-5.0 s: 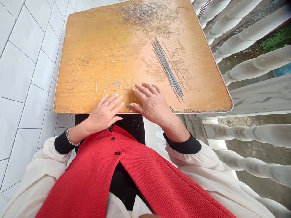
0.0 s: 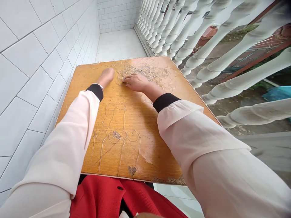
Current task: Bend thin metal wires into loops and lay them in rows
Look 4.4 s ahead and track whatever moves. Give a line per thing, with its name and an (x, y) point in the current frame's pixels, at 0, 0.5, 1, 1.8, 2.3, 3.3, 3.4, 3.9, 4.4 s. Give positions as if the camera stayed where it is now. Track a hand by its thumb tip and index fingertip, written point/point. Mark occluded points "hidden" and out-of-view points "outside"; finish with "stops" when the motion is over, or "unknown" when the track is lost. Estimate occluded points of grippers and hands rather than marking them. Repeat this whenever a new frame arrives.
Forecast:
thin metal wire: hidden (106, 72) (89, 61) (120, 206) (112, 188) (113, 180) (113, 179) (116, 177) (118, 167)
right hand: (126, 84)/(122, 83) (126, 84)/(122, 83) (129, 82)/(122, 81) outside/(121, 195) (113, 208)/(115, 190) (114, 193)/(109, 170) (114, 189)/(110, 170) (115, 180)/(116, 173) (112, 175)/(115, 167)

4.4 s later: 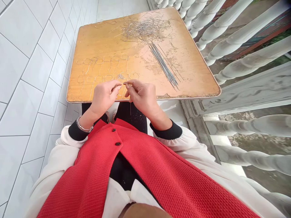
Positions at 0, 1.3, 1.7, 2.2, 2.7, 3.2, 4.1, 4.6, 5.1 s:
thin metal wire: (126, 85) (127, 90) (127, 92) (129, 90) (131, 95) (131, 93) (129, 90) stops
left hand: (120, 86)/(123, 89) (122, 83)/(121, 88) (122, 79)/(118, 86) (124, 87)/(123, 84) (128, 101)/(134, 83) (128, 100)/(133, 84) (125, 85)/(124, 87) (128, 80)/(125, 88) (128, 79)/(123, 92)
right hand: (122, 86)/(123, 89) (125, 84)/(127, 93) (128, 92)/(126, 92) (127, 86)/(128, 93) (126, 91)/(132, 100) (129, 89)/(129, 97) (128, 90)/(127, 94) (131, 88)/(130, 96) (129, 87)/(128, 97)

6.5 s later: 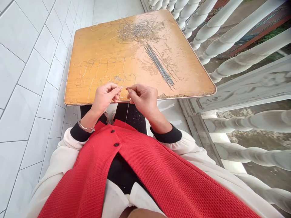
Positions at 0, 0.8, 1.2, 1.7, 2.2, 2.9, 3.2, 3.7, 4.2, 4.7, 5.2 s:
thin metal wire: (126, 90) (125, 94) (126, 94) (126, 94) (127, 93) (127, 94) (128, 94) (130, 93) (133, 91) (139, 89) (141, 89)
left hand: (124, 85)/(120, 92) (122, 86)/(119, 91) (122, 85)/(119, 90) (121, 86)/(119, 90) (123, 88)/(120, 91) (123, 88)/(121, 92) (118, 83)/(118, 88) (125, 83)/(123, 87) (127, 83)/(126, 85) (131, 73)/(132, 77) (137, 74)/(137, 78)
right hand: (126, 88)/(126, 94) (123, 94)/(127, 98) (123, 93)/(128, 98) (127, 94)/(126, 95) (129, 89)/(128, 93) (128, 92)/(127, 93) (129, 93)/(129, 93) (130, 93)/(130, 94) (135, 89)/(133, 90) (142, 93)/(139, 95) (144, 96)/(144, 90)

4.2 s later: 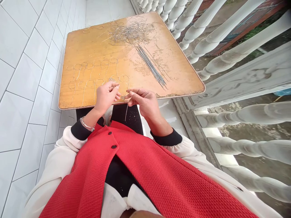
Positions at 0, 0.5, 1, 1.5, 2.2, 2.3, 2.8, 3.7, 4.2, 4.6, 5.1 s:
thin metal wire: (126, 92) (133, 90) (135, 90) (139, 81) (140, 83) (140, 81) (140, 80) stops
left hand: (120, 85)/(120, 87) (124, 75)/(125, 78) (130, 75)/(130, 79) (129, 71)/(130, 72) (119, 81)/(121, 80) (128, 77)/(130, 74) (132, 72)/(136, 75) (136, 85)/(144, 69) (137, 84)/(143, 71) (139, 79)/(143, 71) (138, 82)/(143, 63)
right hand: (128, 90)/(127, 92) (135, 94)/(133, 96) (138, 97)/(138, 90) (143, 90)/(141, 84) (143, 86)/(140, 83) (142, 87)/(139, 84) (142, 86)/(139, 84) (146, 73)/(139, 80) (146, 76)/(139, 80) (144, 77)/(137, 83) (144, 77)/(134, 80)

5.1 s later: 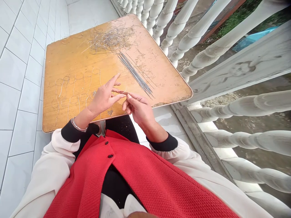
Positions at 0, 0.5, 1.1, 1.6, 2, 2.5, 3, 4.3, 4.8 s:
thin metal wire: (125, 94) (121, 94) (122, 99) (120, 101) (119, 101) (123, 98) (120, 102) (119, 96) (119, 97)
left hand: (122, 95)/(123, 75) (116, 86)/(114, 94) (116, 89)/(117, 98) (113, 88)/(114, 100) (115, 89)/(114, 102) (113, 90)/(111, 97) (112, 88)/(111, 101) (112, 91)/(110, 98) (115, 92)/(111, 100)
right hand: (125, 93)/(117, 94) (122, 95)/(117, 94) (122, 91)/(120, 96) (120, 94)/(119, 100) (121, 94)/(119, 101) (123, 92)/(119, 100) (120, 98)/(121, 102) (122, 92)/(118, 102) (119, 92)/(121, 105)

